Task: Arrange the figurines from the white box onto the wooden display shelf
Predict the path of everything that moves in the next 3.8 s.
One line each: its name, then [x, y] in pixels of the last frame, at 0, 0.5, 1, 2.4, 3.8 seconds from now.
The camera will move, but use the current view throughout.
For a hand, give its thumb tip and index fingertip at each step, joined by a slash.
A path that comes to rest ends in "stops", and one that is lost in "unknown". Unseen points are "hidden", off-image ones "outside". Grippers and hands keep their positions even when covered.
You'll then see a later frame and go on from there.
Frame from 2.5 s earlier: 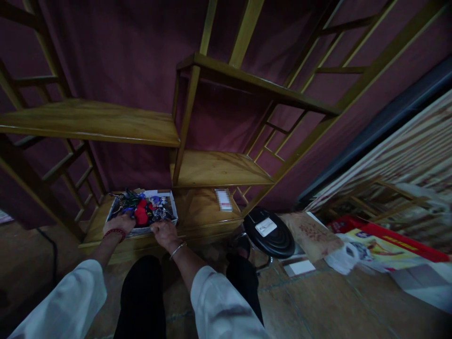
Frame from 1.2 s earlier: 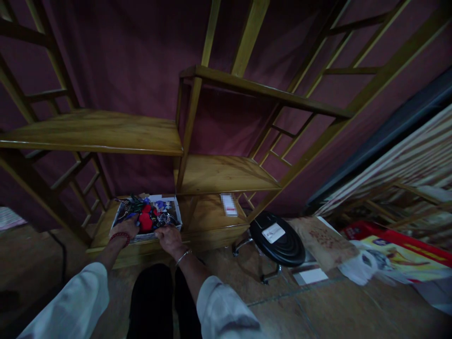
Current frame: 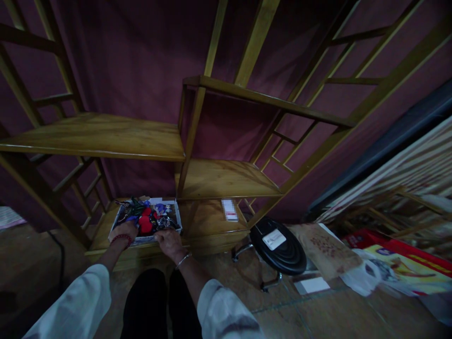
left hand: [138, 226]/[136, 224] [137, 226]/[134, 226] [139, 226]/[135, 224] [139, 224]/[134, 219] [138, 224]/[136, 213]
right hand: [156, 237]/[154, 237] [158, 238]/[154, 239] [158, 238]/[154, 239] [142, 233]/[141, 236] [144, 229]/[140, 228]

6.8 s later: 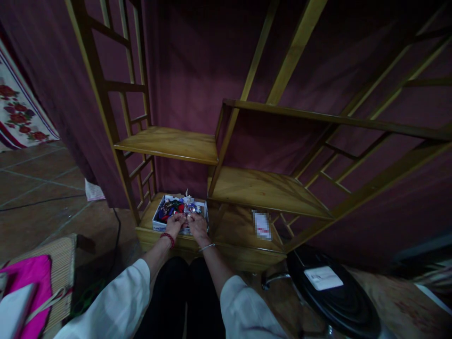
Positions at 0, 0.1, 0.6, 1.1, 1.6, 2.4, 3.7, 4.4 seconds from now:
clear crystal deer figurine: [188, 209] [188, 209] [183, 211] [185, 219] [193, 244] [207, 243] [216, 249] [232, 248]
left hand: [188, 217]/[185, 217] [187, 216]/[185, 216] [178, 218]/[180, 221] [181, 233]/[182, 235] [191, 266]/[192, 266] [207, 259]/[207, 262] [213, 271]/[214, 264] [234, 270]/[231, 253]
right hand: [190, 217]/[187, 219] [190, 217]/[187, 220] [185, 221]/[182, 225] [186, 235]/[181, 237] [194, 258]/[189, 255] [213, 259]/[207, 261] [220, 268]/[214, 261] [240, 268]/[233, 257]

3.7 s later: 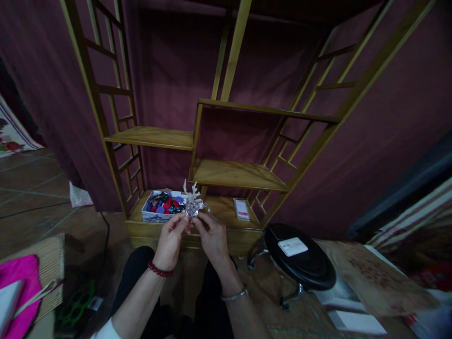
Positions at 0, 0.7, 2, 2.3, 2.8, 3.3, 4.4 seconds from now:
clear crystal deer figurine: [192, 206] [202, 201] [227, 177] [232, 176] [238, 180] [239, 187] [241, 186]
left hand: [189, 218]/[191, 217] [202, 212]/[202, 206] [230, 194]/[232, 191] [235, 192]/[238, 191] [240, 195]/[242, 196] [239, 198]/[239, 202] [237, 199]/[237, 204]
right hand: [196, 219]/[191, 216] [208, 212]/[203, 208] [229, 187]/[223, 188] [233, 187]/[227, 186] [238, 193]/[232, 189] [239, 198]/[233, 193] [241, 201]/[234, 199]

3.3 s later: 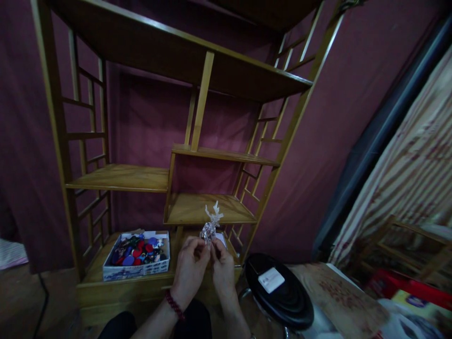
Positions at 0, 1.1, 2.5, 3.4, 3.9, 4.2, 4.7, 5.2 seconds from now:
clear crystal deer figurine: [209, 231] [210, 231] [229, 220] [239, 216] [259, 201] [274, 186] [290, 168] [295, 143]
left hand: [209, 245]/[210, 248] [207, 247]/[207, 251] [232, 236]/[227, 230] [245, 233]/[243, 235] [267, 217]/[264, 221] [282, 203]/[277, 207] [306, 185]/[293, 191] [302, 153]/[295, 158]
right hand: [210, 243]/[205, 237] [211, 247]/[205, 245] [232, 232]/[227, 225] [240, 231]/[235, 228] [261, 212]/[253, 211] [276, 200]/[267, 202] [289, 182]/[282, 189] [292, 154]/[283, 156]

